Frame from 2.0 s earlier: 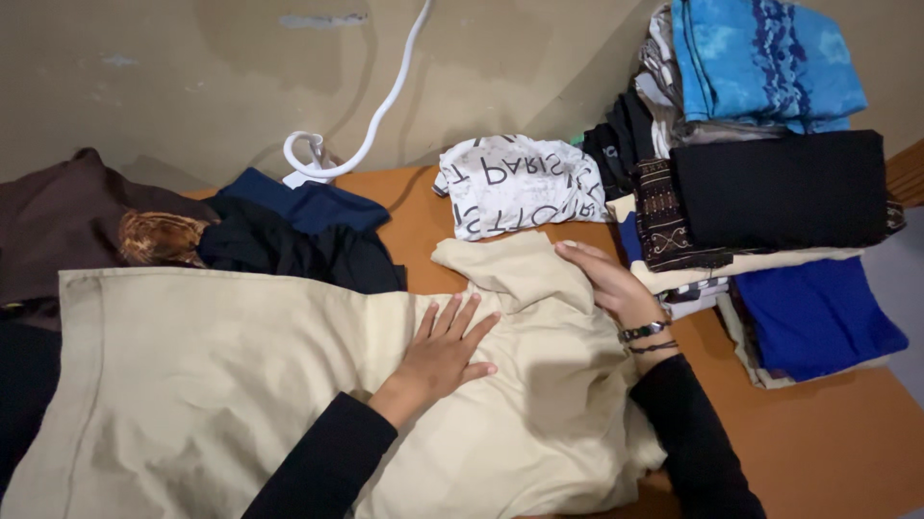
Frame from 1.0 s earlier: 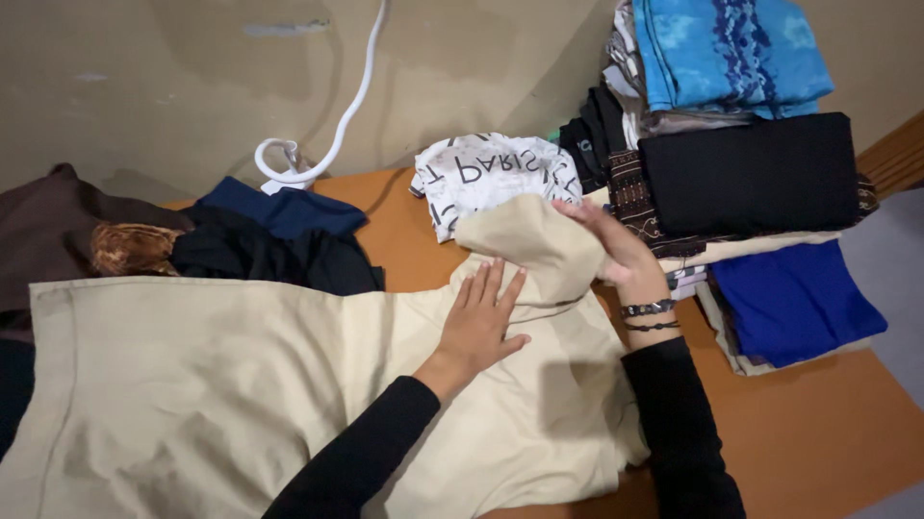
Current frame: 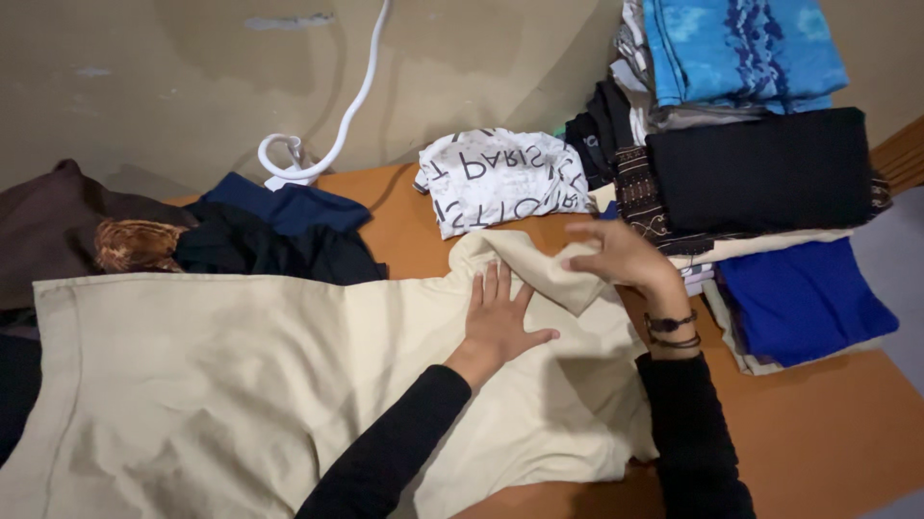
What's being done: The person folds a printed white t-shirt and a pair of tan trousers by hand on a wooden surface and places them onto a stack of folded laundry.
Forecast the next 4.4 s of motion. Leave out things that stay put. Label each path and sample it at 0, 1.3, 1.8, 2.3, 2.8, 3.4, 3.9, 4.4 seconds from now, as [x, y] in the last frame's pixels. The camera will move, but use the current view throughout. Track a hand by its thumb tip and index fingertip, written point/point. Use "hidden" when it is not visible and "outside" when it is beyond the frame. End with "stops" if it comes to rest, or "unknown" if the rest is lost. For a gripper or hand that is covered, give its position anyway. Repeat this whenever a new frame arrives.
tan garment: [325, 382] [318, 382] [320, 387] [319, 380] [319, 387] [320, 384] [333, 377] [357, 363]
left hand: [554, 338]/[528, 277] [463, 342]/[428, 288] [512, 459]/[512, 384] [517, 404]/[482, 310] [513, 399]/[474, 315] [505, 387]/[472, 322] [517, 383]/[481, 309] [570, 324]/[542, 279]
right hand: [564, 265]/[562, 225] [569, 340]/[539, 321] [558, 305]/[558, 291] [512, 341]/[534, 286] [557, 321]/[600, 272] [578, 296]/[577, 260] [605, 283]/[600, 271] [638, 267]/[627, 264]

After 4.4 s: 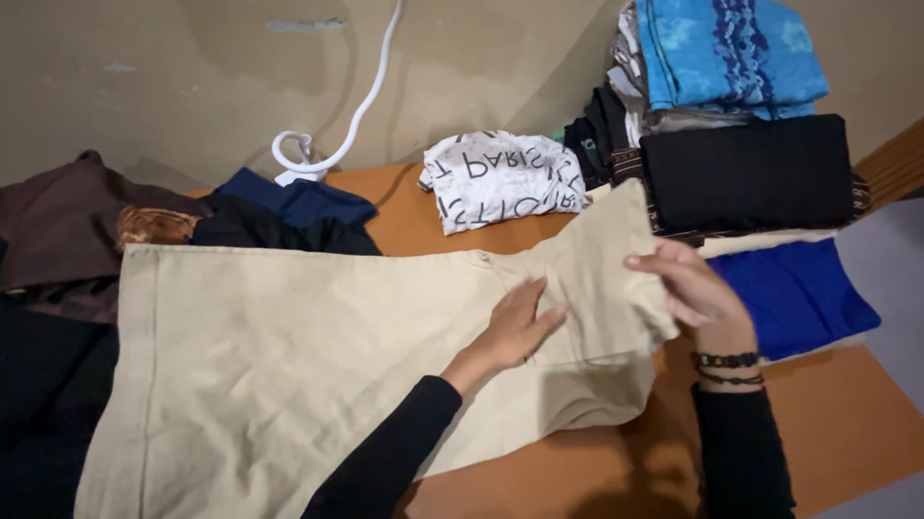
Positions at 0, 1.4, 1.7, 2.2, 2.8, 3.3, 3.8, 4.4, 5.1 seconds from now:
tan garment: [361, 353] [297, 366] [295, 369] [314, 366] stops
left hand: [567, 315]/[540, 273] [406, 316]/[384, 279] [403, 323]/[373, 283] [439, 323]/[408, 280] [481, 377]/[450, 320] [452, 349]/[410, 300] [477, 372]/[463, 310] [448, 349]/[402, 301] [447, 350]/[407, 304]
right hand: [631, 260]/[621, 258] [488, 465]/[447, 443] [435, 440]/[418, 373] [479, 353]/[478, 319] [491, 314]/[497, 297] [496, 306]/[506, 292] [483, 304]/[488, 285] [470, 329]/[476, 272] [475, 286]/[514, 241]

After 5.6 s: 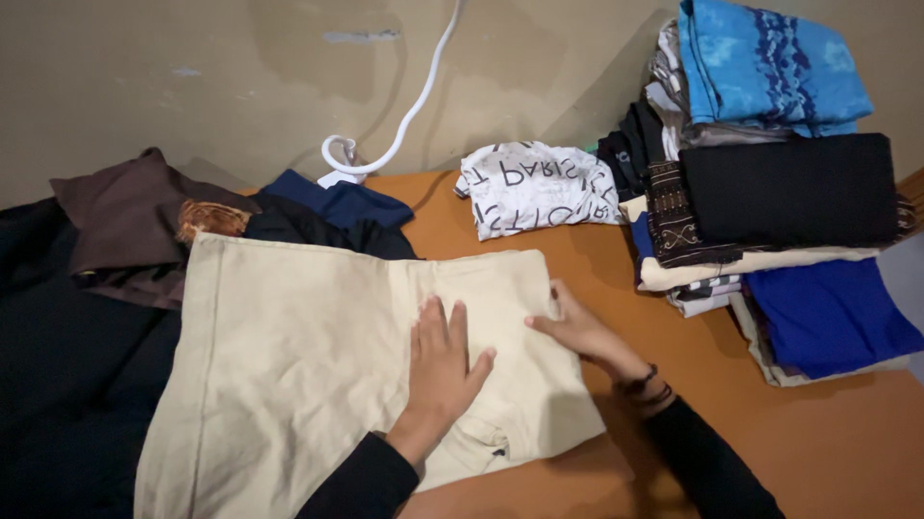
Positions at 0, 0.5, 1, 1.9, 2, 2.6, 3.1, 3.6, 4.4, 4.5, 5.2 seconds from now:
tan garment: [358, 369] [451, 348] [457, 354] [416, 355] [414, 356] [414, 362] [417, 369] [408, 364] [416, 369] [415, 369] [498, 357]
left hand: [490, 357]/[455, 307] [505, 380]/[491, 337] [511, 356]/[486, 313] [452, 369]/[407, 336] [452, 370]/[408, 335] [456, 384]/[421, 356] [510, 303]/[510, 275] [512, 292]/[510, 254] [458, 364]/[422, 313] [458, 363]/[422, 313] [536, 333]/[510, 301]
right hand: [529, 320]/[536, 292] [598, 289]/[618, 258] [587, 310]/[593, 248] [510, 329]/[507, 287] [503, 336]/[496, 292] [481, 377]/[477, 319] [479, 393]/[486, 335] [463, 506]/[449, 417] [501, 355]/[524, 298] [501, 347]/[514, 309] [553, 320]/[560, 278]

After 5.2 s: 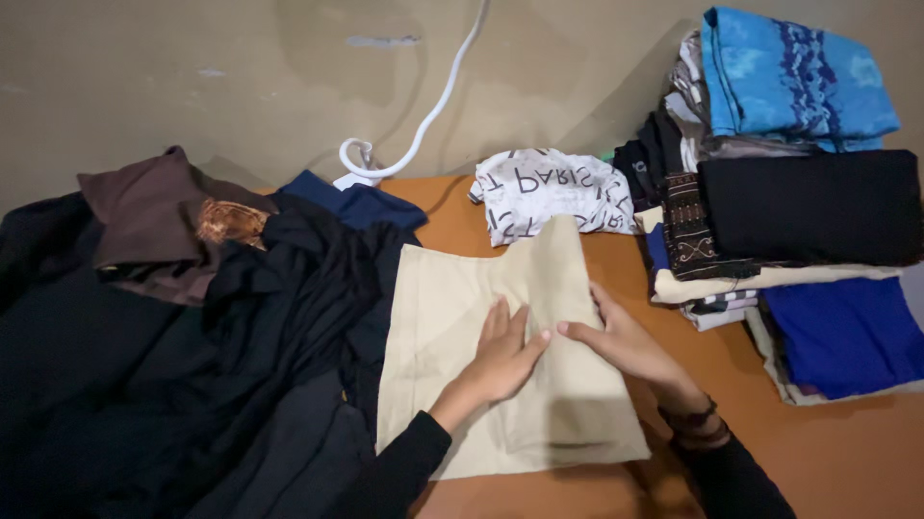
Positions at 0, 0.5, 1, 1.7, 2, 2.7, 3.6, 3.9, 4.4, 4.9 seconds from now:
tan garment: [505, 360] [451, 356] [438, 365] [430, 368] [447, 356] [576, 261] [838, 192] [844, 188] [813, 208] [824, 206]
left hand: [544, 337]/[519, 305] [451, 324]/[442, 289] [405, 341]/[379, 318] [409, 339]/[391, 319] [428, 325]/[413, 302] [600, 270]/[584, 236] [800, 170]/[773, 171] [841, 146]/[820, 124] [803, 179]/[759, 158] [866, 202]/[868, 142]
right hand: [563, 325]/[570, 284] [491, 375]/[474, 326] [464, 365]/[481, 309] [484, 301]/[449, 305] [525, 285]/[473, 291] [699, 226]/[663, 206] outside outside outside [918, 185]/outside

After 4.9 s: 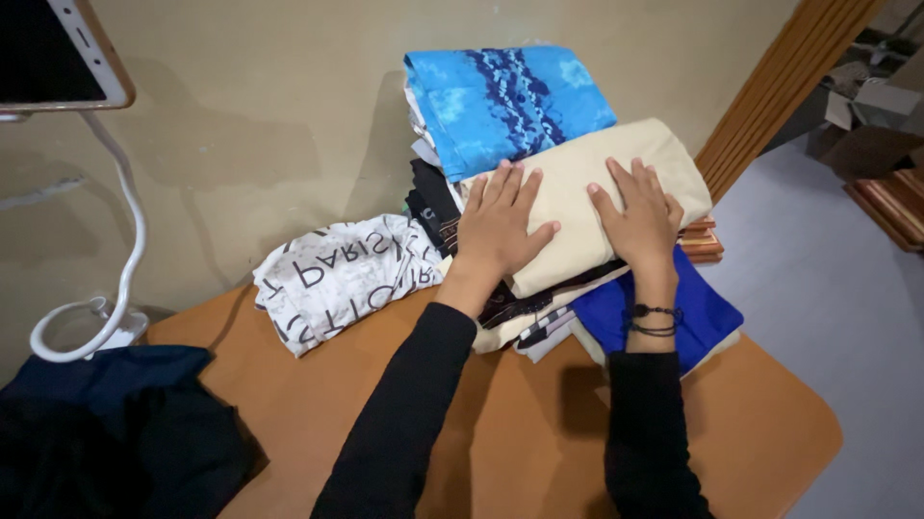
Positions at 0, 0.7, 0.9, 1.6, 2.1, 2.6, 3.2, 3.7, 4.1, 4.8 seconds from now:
tan garment: [585, 202] [542, 203] stops
black crumpled garment: [144, 454] [144, 454] [144, 454] [144, 454] [144, 454] [144, 454] outside outside outside outside
left hand: [555, 224]/[535, 167] [392, 372]/[365, 326] [326, 464]/[298, 421] outside/[202, 492] outside outside/[214, 510] outside outside outside outside
right hand: [592, 191]/[612, 163] [398, 361]/[416, 306] [332, 466]/[336, 393] [320, 454]/[324, 395] [317, 465]/[316, 406] [310, 444]/[315, 394] outside/[135, 511] [270, 433]/[232, 407] outside outside

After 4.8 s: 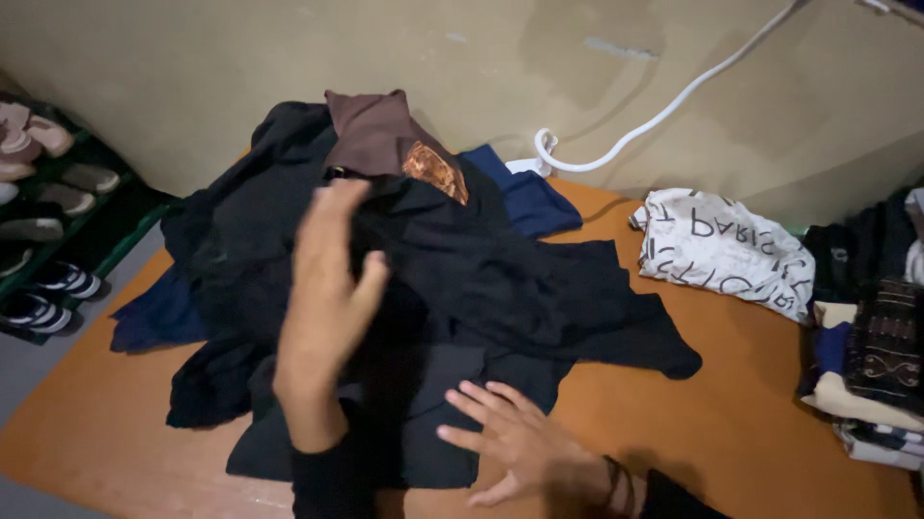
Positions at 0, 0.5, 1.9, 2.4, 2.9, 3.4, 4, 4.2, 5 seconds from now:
dark gray t-shirt: [390, 411] [431, 411] [578, 322] [606, 368] [609, 364] [617, 364] [583, 331] [587, 332] [597, 342]
left hand: [365, 254]/[344, 186] [495, 311]/[491, 276] [510, 278]/[491, 290] [467, 292]/[474, 274] [595, 389]/[575, 330] [497, 290]/[507, 253] [374, 237]/[364, 209] [395, 252]/[398, 217] [528, 346]/[531, 338]
right hand: [468, 497]/[446, 425] [503, 395]/[499, 378] [568, 429]/[538, 405] [734, 415]/[703, 402] [612, 355]/[631, 332] [601, 358]/[602, 347] [670, 391]/[680, 342] [703, 398]/[707, 349] [584, 398]/[596, 357]

